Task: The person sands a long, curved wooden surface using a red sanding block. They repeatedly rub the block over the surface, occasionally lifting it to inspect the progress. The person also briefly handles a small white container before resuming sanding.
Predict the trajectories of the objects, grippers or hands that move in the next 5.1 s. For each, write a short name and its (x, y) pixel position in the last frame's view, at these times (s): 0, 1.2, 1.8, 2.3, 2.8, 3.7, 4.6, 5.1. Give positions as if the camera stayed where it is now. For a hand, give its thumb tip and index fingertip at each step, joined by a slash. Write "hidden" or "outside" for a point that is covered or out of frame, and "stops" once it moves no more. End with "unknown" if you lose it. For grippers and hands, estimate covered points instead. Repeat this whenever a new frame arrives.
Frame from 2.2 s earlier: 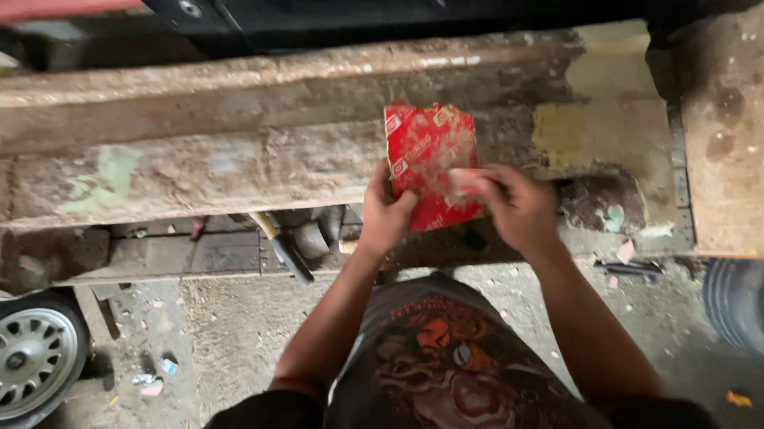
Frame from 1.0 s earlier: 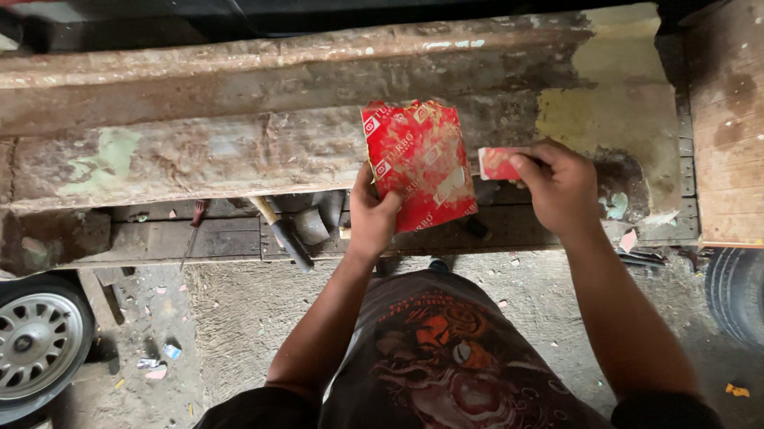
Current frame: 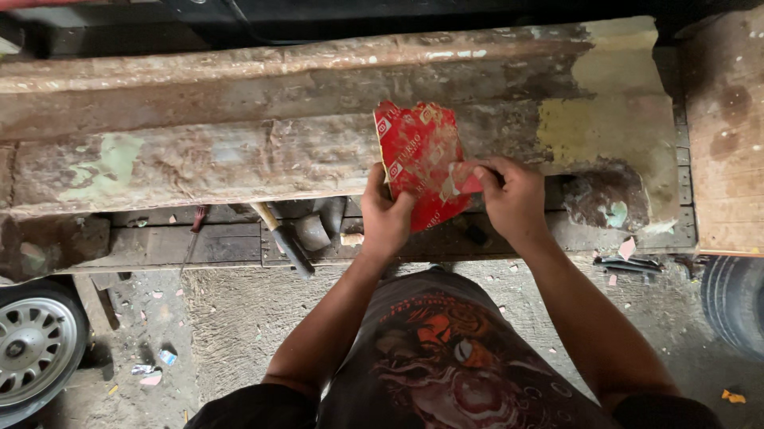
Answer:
large red mixing board with white lettering: (421, 163) (417, 165) (434, 153) (432, 151) (441, 148) (437, 154) (452, 194) (450, 197)
small red putty spreader: (469, 178) (453, 201) (487, 148) (474, 153) (466, 155) (484, 165) (512, 161) (490, 175)
left hand: (411, 188)/(404, 165) (400, 192)/(396, 168) (405, 158)/(411, 154) (411, 143)/(418, 140) (416, 138)/(424, 140) (406, 146)/(416, 140) (428, 193)/(426, 202) (426, 195)/(429, 189)
right hand: (477, 169)/(472, 161) (458, 218)/(446, 204) (494, 144)/(488, 139) (479, 146)/(482, 136) (463, 157)/(464, 143) (484, 178)/(478, 164) (516, 161)/(514, 132) (491, 175)/(485, 169)

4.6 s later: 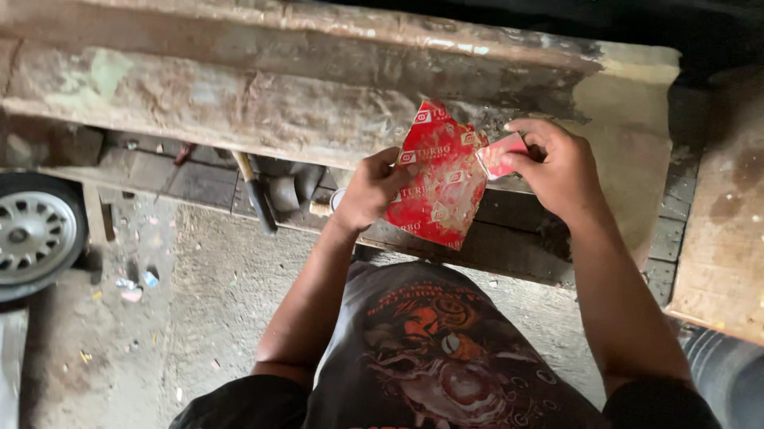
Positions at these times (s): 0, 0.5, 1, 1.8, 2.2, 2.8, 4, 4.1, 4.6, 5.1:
large red mixing board with white lettering: (437, 176) (434, 179) (427, 156) (424, 151) (419, 144) (423, 144) (420, 150) (419, 147) (419, 142) (420, 111)
small red putty spreader: (501, 156) (477, 165) (463, 171) (458, 154) (460, 167) (496, 135) (473, 146) (470, 148) (450, 161) (556, 164)
left hand: (414, 169)/(410, 178) (412, 171)/(417, 167) (403, 150)/(408, 152) (395, 136)/(405, 134) (385, 125)/(400, 121) (400, 134)/(409, 130) (400, 128)/(411, 129) (399, 127)/(408, 128) (395, 121)/(406, 121) (393, 105)/(398, 103)
right hand: (504, 156)/(509, 128) (478, 165)/(474, 158) (472, 167)/(470, 155) (467, 167)/(464, 154) (465, 188)/(455, 172) (501, 135)/(509, 110) (478, 133)/(475, 119) (477, 145)/(477, 130) (460, 156)/(457, 138) (566, 171)/(561, 171)

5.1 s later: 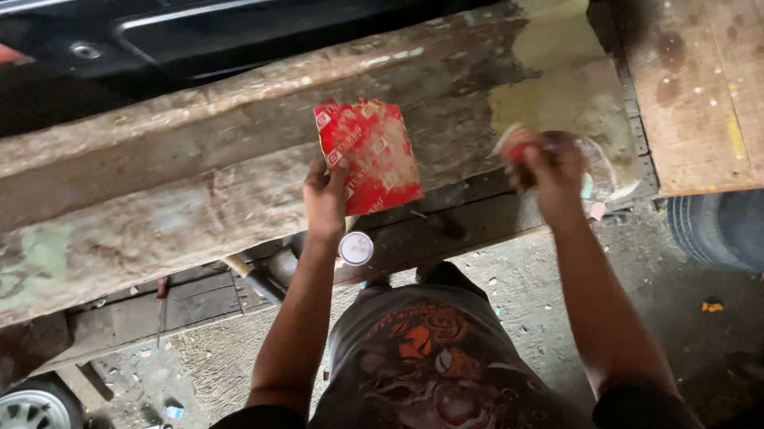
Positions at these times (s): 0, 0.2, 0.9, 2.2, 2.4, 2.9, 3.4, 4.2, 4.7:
large red mixing board with white lettering: (369, 155) (378, 140) (365, 136) (364, 137) (362, 138) (361, 140) stops
small red putty spreader: (516, 145) (522, 144) (477, 155) (484, 151) (470, 153) (502, 153) (456, 157) (495, 159) (489, 162)
left hand: (342, 163)/(345, 157) (357, 148)/(360, 147) (343, 145)/(346, 145) (343, 148)/(345, 146) (340, 148)/(343, 145) (341, 149)/(342, 151) (334, 151)/(335, 150) (338, 154)/(337, 157) (341, 156)/(340, 163)
right hand: (529, 148)/(523, 149) (529, 148)/(534, 137) (482, 163)/(473, 150) (492, 155)/(481, 146) (475, 164)/(462, 150) (501, 155)/(501, 146) (464, 160)/(456, 149) (509, 161)/(501, 154) (506, 169)/(513, 144)

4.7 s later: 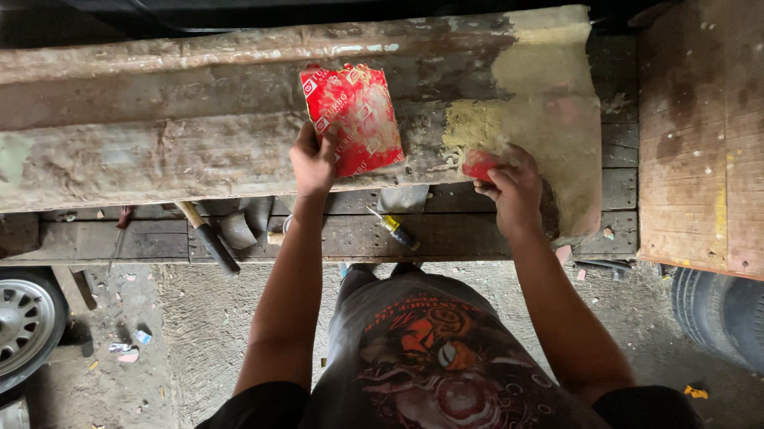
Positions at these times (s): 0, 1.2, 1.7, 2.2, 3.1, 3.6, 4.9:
small red putty spreader: (480, 164) (476, 169) (484, 148) (463, 124) (475, 136) (456, 158) (446, 159)
right hand: (495, 175)/(506, 151) (488, 191)/(487, 167) (492, 150)/(499, 146) (466, 129)/(469, 122) (482, 145)/(478, 129) (458, 173)/(455, 154) (448, 166)/(443, 151)

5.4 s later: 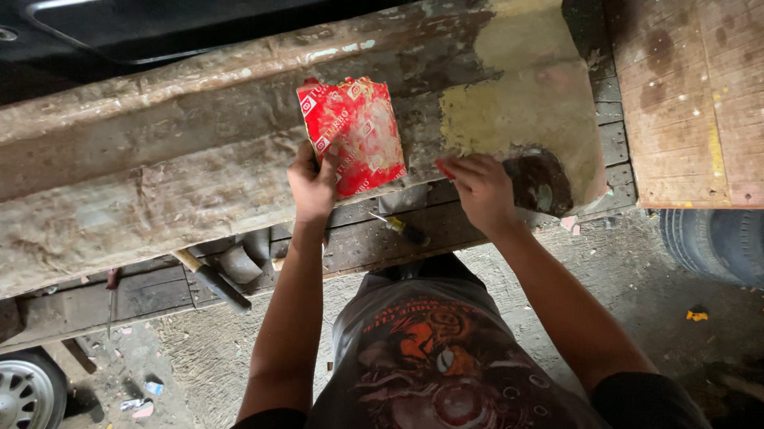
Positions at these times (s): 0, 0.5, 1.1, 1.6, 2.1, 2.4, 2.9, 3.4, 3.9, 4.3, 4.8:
small red putty spreader: (448, 168) (463, 163) (468, 132) (484, 117) (491, 125) (486, 122) (500, 118) (469, 138) (467, 134) (499, 131) (459, 154)
right hand: (455, 176)/(445, 163) (460, 154)/(458, 151) (467, 127)/(473, 133) (486, 117)/(494, 122) (493, 124)/(500, 126) (488, 128)/(494, 128) (500, 116)/(507, 120) (469, 137)/(479, 138) (468, 134)/(477, 139) (500, 130)/(506, 130) (464, 163)/(460, 148)

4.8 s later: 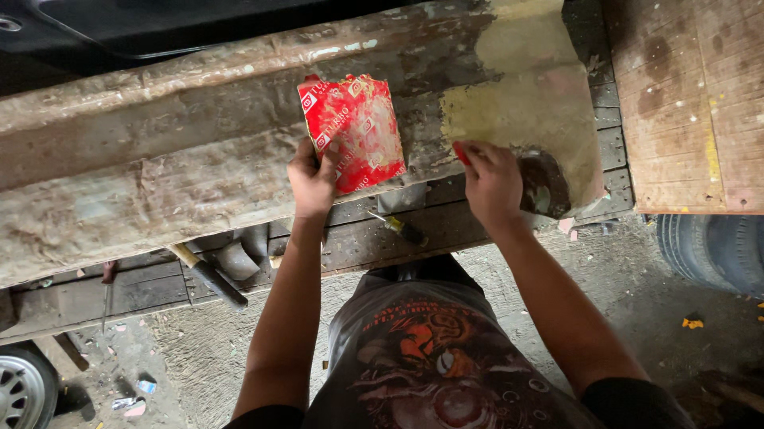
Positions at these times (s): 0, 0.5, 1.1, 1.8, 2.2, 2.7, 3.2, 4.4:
small red putty spreader: (463, 154) (472, 154) (468, 151) (463, 160) (466, 155) (485, 132) (507, 137) (449, 178)
right hand: (467, 163)/(465, 147) (473, 160)/(475, 147) (471, 161)/(470, 144) (469, 172)/(467, 159) (474, 164)/(470, 152) (489, 134)/(489, 141) (507, 137)/(507, 143) (460, 188)/(455, 175)

